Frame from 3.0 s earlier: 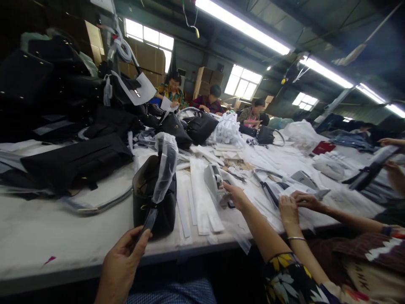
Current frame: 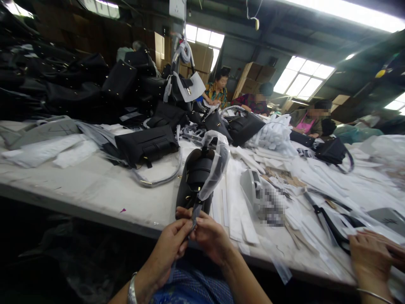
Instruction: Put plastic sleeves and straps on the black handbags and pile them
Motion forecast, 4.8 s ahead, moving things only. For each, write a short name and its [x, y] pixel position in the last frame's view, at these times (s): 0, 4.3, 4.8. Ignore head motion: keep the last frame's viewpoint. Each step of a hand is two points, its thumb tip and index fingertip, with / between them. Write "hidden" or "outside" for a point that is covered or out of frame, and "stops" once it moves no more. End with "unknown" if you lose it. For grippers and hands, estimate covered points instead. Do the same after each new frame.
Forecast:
black handbag with plastic-wrapped handle: [197, 182] [183, 186] [181, 189]
right hand: [196, 220]/[187, 212] [220, 163]/[219, 152] [209, 171]/[210, 165]

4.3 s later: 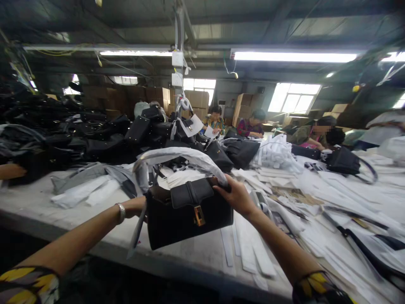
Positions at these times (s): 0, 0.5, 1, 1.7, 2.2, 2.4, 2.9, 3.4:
black handbag with plastic-wrapped handle: [189, 213] [188, 217] [189, 219] [190, 218] [189, 219] [189, 220] stops
right hand: [217, 189]/[215, 180] [211, 196]/[212, 191] [217, 205]/[225, 187] [197, 230]/[193, 234] [209, 225]/[204, 230] [218, 224]/[218, 223] [209, 206]/[208, 193] [211, 196]/[210, 195]

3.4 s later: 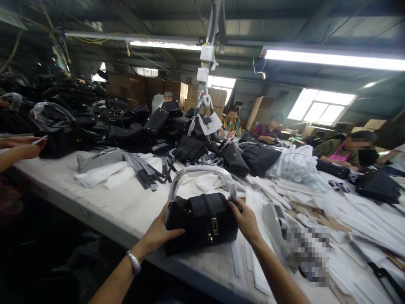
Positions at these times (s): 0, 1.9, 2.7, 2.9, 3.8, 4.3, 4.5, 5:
black handbag with plastic-wrapped handle: [201, 224] [253, 147] [255, 149] stops
black handbag with gold clasp: [189, 149] [189, 149] [189, 149] [192, 147] [216, 143] [202, 215] [203, 211] [201, 214]
left hand: [183, 228]/[175, 201] [245, 150]/[245, 152] [219, 154]/[220, 156] [202, 153]/[199, 146] [219, 134]/[220, 133] [246, 209]/[247, 204] [224, 198]/[227, 192] [199, 218]/[214, 199]
right hand: [230, 202]/[228, 199] [262, 143]/[265, 143] [269, 151]/[266, 154] unknown

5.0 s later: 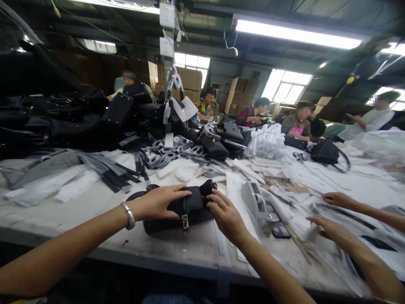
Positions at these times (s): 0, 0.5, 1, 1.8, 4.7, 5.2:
black handbag with gold clasp: [179, 209] [177, 216] [179, 219] [176, 222] [183, 221] [183, 221]
black strap in clear plastic sleeve: hidden hidden hidden hidden outside [124, 290]
left hand: [177, 215]/[192, 192] [178, 170]/[175, 166] [144, 199]/[149, 200] [105, 234]/[118, 221] outside outside
right hand: [213, 208]/[206, 207] [210, 212]/[206, 215] [216, 221]/[208, 218] [213, 200]/[212, 186] outside [170, 212]/[155, 205]

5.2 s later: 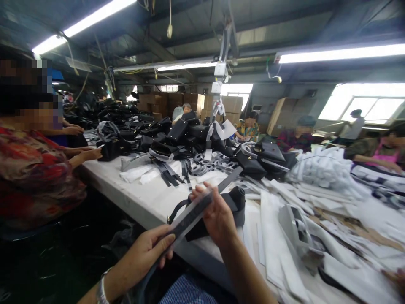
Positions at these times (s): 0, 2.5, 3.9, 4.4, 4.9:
black strap in clear plastic sleeve: [187, 221] [208, 208] [182, 183] [207, 199] [211, 194]
right hand: [215, 186]/[205, 184] [280, 222]/[277, 217] [218, 228]/[212, 232] [224, 215]/[220, 207] [232, 208]/[227, 212]

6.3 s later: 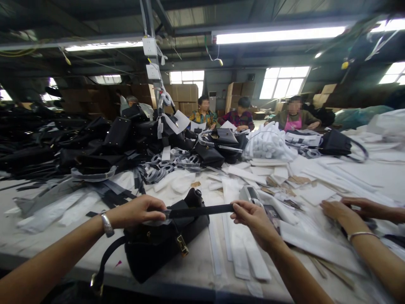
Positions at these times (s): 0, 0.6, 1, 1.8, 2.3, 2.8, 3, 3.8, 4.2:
black handbag with gold clasp: [166, 238] [166, 238] [166, 238] [166, 247] [158, 248] [159, 250] [160, 250] [163, 248] [162, 246]
black strap in clear plastic sleeve: [161, 216] [181, 213] [180, 206] [172, 211] [161, 215] [157, 219] [159, 219] [162, 220] [163, 220]
left hand: [167, 217]/[165, 220] [202, 203]/[200, 212] [200, 199]/[198, 204] [199, 202]/[193, 206] [195, 211]/[187, 211] [197, 213]/[188, 218] [200, 216]/[191, 220] [198, 213]/[188, 216] [199, 214]/[191, 217]
right hand: [233, 205]/[230, 205] [215, 201]/[206, 201] [207, 202]/[205, 191] [201, 216]/[200, 204] [196, 220]/[198, 212] [193, 223]/[196, 215] [193, 222]/[195, 215] [195, 223]/[198, 212] [195, 219]/[197, 211]

